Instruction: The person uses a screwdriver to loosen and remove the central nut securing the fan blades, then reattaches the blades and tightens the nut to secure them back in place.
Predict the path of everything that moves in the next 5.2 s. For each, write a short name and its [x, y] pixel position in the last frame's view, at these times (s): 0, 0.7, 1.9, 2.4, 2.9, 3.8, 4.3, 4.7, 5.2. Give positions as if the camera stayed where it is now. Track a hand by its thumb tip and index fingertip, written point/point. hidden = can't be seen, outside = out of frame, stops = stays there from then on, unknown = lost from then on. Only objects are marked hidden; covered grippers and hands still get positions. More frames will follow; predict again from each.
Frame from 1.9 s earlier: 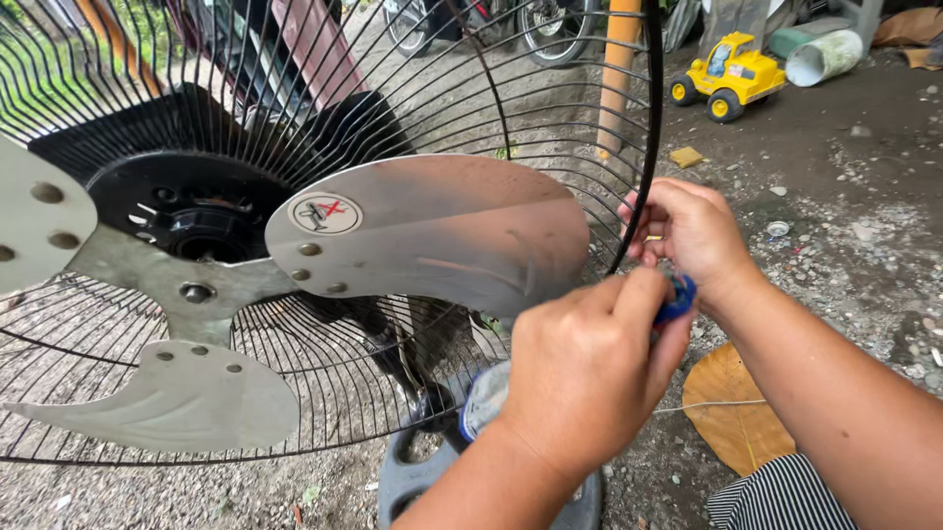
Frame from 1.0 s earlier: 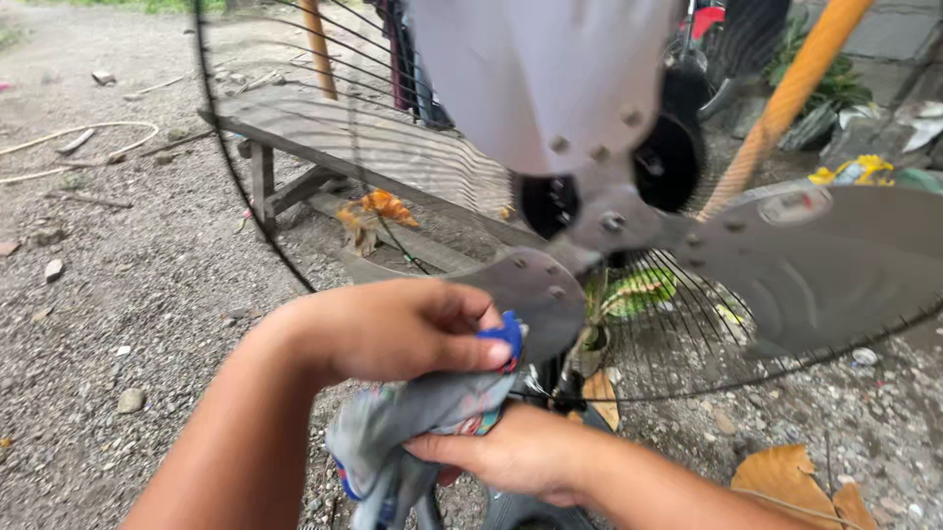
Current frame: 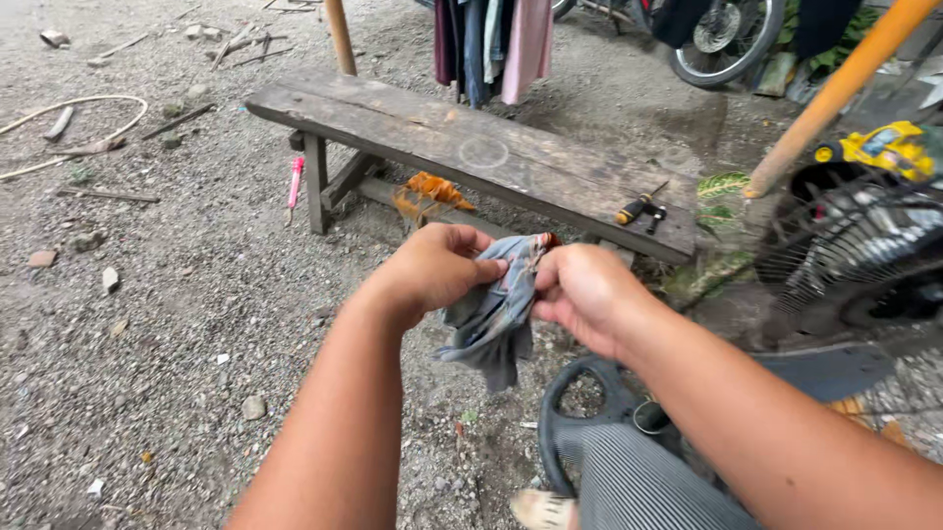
black and yellow screwdriver: [638, 206] [638, 206] [580, 215] [528, 277] [533, 320] [587, 381] [588, 368] [630, 403] [692, 423]
grey cloth rag with blue trim: [495, 312] [504, 190] [526, 178] [528, 196] [532, 263] [550, 311] [527, 306] [530, 352] [519, 419]
left hand: [505, 270]/[501, 262] [524, 170]/[517, 162] [549, 144]/[559, 148] [574, 148]/[570, 149] [566, 188]/[563, 192] [547, 247]/[546, 250] [553, 245]/[538, 248] [556, 280]/[527, 286] [481, 333]/[481, 339]
right hand: [542, 274]/[521, 267] [573, 189]/[569, 192] [594, 211]/[593, 218] [542, 278]/[544, 286] [557, 319]/[549, 337] [613, 364]/[610, 385] [630, 350]/[619, 370] [667, 378]/[658, 403] [722, 406]/[695, 392]

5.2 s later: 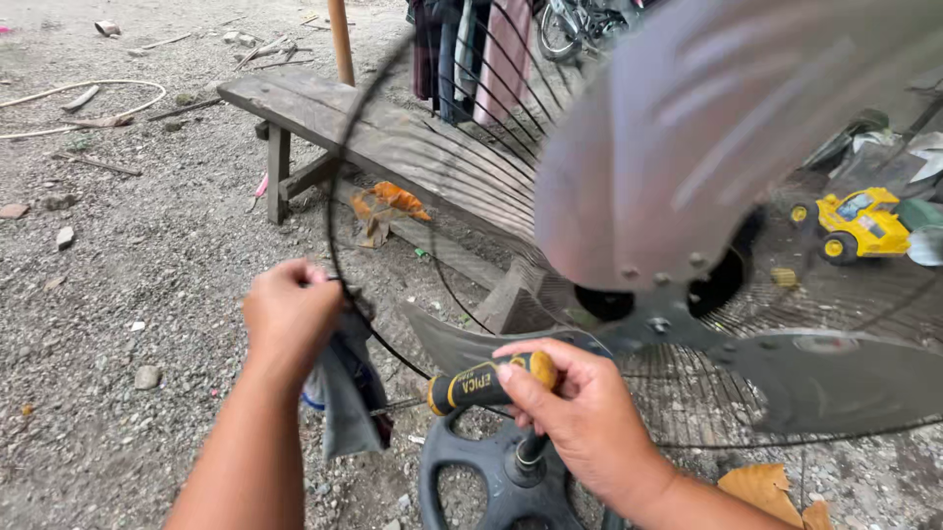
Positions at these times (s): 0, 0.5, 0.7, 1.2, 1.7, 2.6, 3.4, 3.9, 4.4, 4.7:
black and yellow screwdriver: [469, 387] [675, 355] [789, 334] outside outside outside outside outside outside outside
grey cloth rag with blue trim: [348, 383] [398, 395] [529, 446] [644, 422] [641, 427] [630, 409] [634, 424] [633, 425] [629, 426] [622, 431]
three-blade metal fan propeller: [659, 327] [659, 327] [659, 327] [711, 257] [699, 266] [700, 266] [706, 267] [704, 266] stops
left hand: [325, 288]/[326, 295] [406, 298]/[389, 306] [511, 243]/[482, 244] [716, 261]/[649, 236] [711, 279]/[656, 248] [702, 290]/[659, 254] [705, 289]/[663, 258] [704, 286]/[662, 255] [701, 285]/[663, 257] [692, 284]/[658, 256]
right hand: [508, 377]/[497, 366] [782, 346]/[730, 358] outside/[878, 352] outside outside outside outside outside outside outside

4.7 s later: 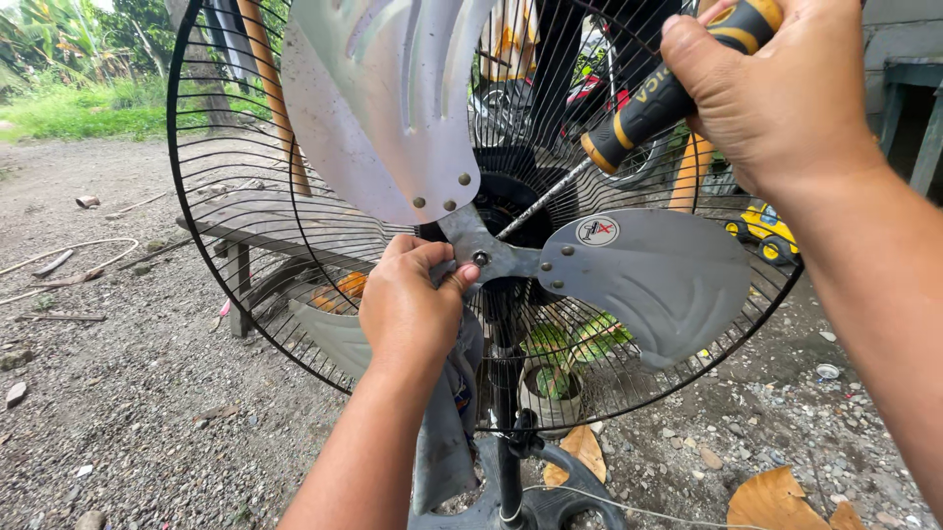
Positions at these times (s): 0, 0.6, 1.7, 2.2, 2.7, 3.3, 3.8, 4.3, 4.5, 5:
black and yellow screwdriver: [625, 128] [642, 165] [646, 155] [643, 139] [653, 172] [649, 167] [644, 143] [636, 128] stops
right hand: [674, 32]/[707, 24] [668, 173]/[762, 155] [690, 135]/[741, 120] [692, 169]/[704, 90] [690, 178]/[723, 147] [692, 155]/[736, 139] [682, 153]/[693, 100] [684, 114]/[677, 56] [676, 116]/[682, 69] [699, 112]/[667, 38]

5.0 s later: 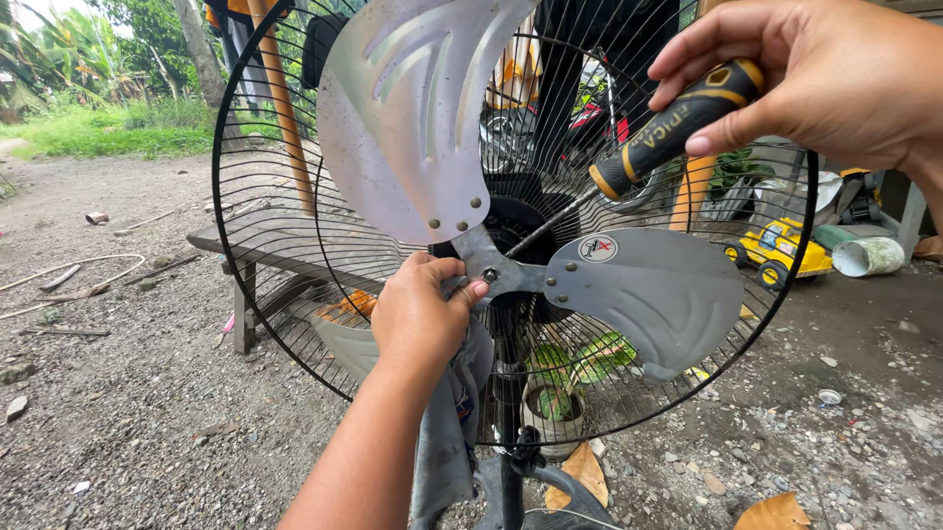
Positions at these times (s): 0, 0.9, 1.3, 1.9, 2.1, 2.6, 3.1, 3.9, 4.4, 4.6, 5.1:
black and yellow screwdriver: [634, 159] [626, 159] [626, 156] [636, 158] [638, 162] [641, 173] [649, 172] [645, 182] [645, 188] [649, 178] [655, 197]
left hand: [486, 287]/[461, 275] [483, 288]/[458, 270] [484, 289]/[459, 271] [484, 289]/[458, 271] [484, 289]/[459, 272] [484, 289]/[457, 272] [484, 290]/[456, 271] [497, 267]/[460, 279] [488, 252]/[447, 272] [486, 261]/[451, 277] [506, 269]/[492, 292]
right hand: [690, 146]/[659, 80] [680, 95]/[673, 85] [687, 145]/[664, 79] [688, 130]/[679, 85] [696, 99]/[701, 97] [702, 98]/[705, 121] [719, 152]/[692, 115] [706, 152]/[688, 128] [701, 137]/[695, 130] [711, 145]/[704, 121] [703, 150]/[702, 163]

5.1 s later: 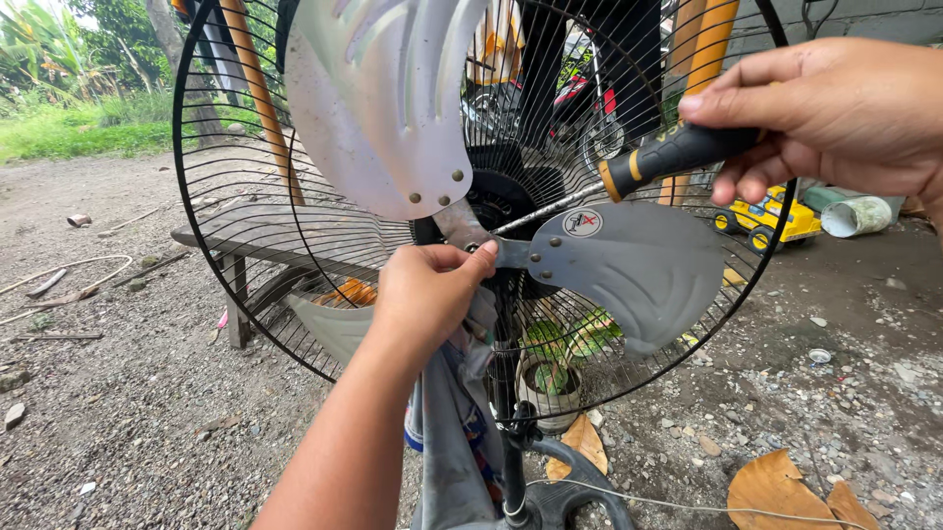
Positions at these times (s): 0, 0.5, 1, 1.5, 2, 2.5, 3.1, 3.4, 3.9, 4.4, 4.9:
black and yellow screwdriver: [645, 165] [650, 157] [650, 157] [716, 162] [706, 183] [588, 244] [485, 338] [483, 336] [478, 340] [477, 344] [484, 346]
grey cloth rag with blue trim: [454, 420] [489, 402] [487, 406] [494, 397] [452, 424] [472, 403] [453, 434] [464, 438] [455, 442] [457, 452] [461, 451]
three-blade metal fan propeller: [473, 249] [471, 247] [471, 249] [484, 248] [484, 248] [484, 248] [513, 240] [517, 238] [525, 237] [511, 233] [525, 230]
small metal screw: hidden hidden hidden hidden hidden [460, 229] [437, 239] [437, 240] [435, 243] [436, 248] [449, 249]
left hand: [493, 248]/[481, 274] [491, 234]/[501, 274] [492, 235]/[500, 275] [499, 219]/[504, 246] [466, 236]/[461, 243] [439, 231]/[461, 233] [431, 244]/[438, 241] [431, 242]/[436, 242] [427, 247]/[434, 249] [427, 252]/[437, 256] [440, 253]/[447, 255]
right hand: [695, 112]/[694, 127] [712, 139]/[693, 109] [712, 134]/[695, 106] [803, 135]/[784, 120] [797, 149]/[772, 143] [667, 234]/[625, 249] [654, 233]/[682, 188] [685, 173]/[684, 167] [682, 155]/[685, 143] [558, 351]/[564, 337] [606, 259]/[621, 236]

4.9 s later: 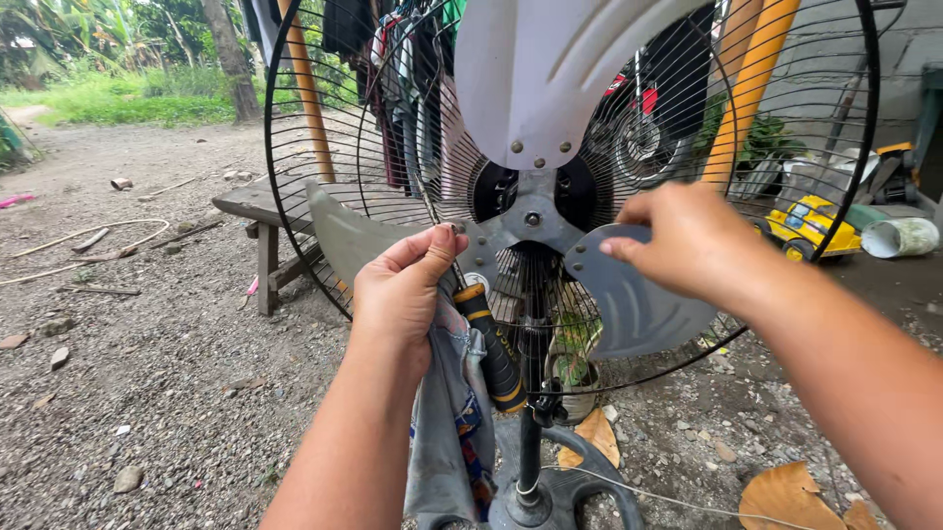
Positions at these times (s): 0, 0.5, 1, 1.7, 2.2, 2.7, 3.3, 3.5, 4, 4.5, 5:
black and yellow screwdriver: [480, 321] [481, 325] [473, 323] [477, 324] [475, 327] [474, 327] [475, 329] [472, 327] [475, 329] [471, 340] [471, 338]
grey cloth rag with blue trim: [448, 412] [450, 418] [437, 419] [445, 421] [445, 422] [441, 420] [444, 420] [438, 422] [444, 425] [438, 436] [442, 437]
three-blade metal fan propeller: [532, 218] [527, 222] [554, 223] [549, 223] [543, 221] [548, 219] [561, 214] [559, 217] [551, 217] [579, 220] [546, 223]
small metal screw: [457, 228] [459, 234] [451, 229] [459, 231] [456, 233] [455, 233] [456, 234] [453, 234] [456, 235] [452, 245] [453, 247]
left hand: [447, 230]/[455, 234] [452, 235]/[461, 241] [442, 231]/[455, 239] [450, 231]/[458, 235] [449, 233]/[456, 237] [446, 233]/[453, 237] [450, 238]/[456, 237] [448, 237]/[452, 239] [451, 238]/[457, 240] [448, 248]/[453, 249] [445, 246]/[455, 253]
right hand: [607, 252]/[625, 232] [494, 291]/[487, 290] [489, 185]/[472, 187] [584, 253]/[589, 225] [534, 233]/[531, 248] [549, 222]/[560, 227] [556, 223]/[520, 248] [567, 248]/[587, 235] [557, 229]/[557, 237] [551, 217]/[565, 215] [583, 231]/[581, 198]

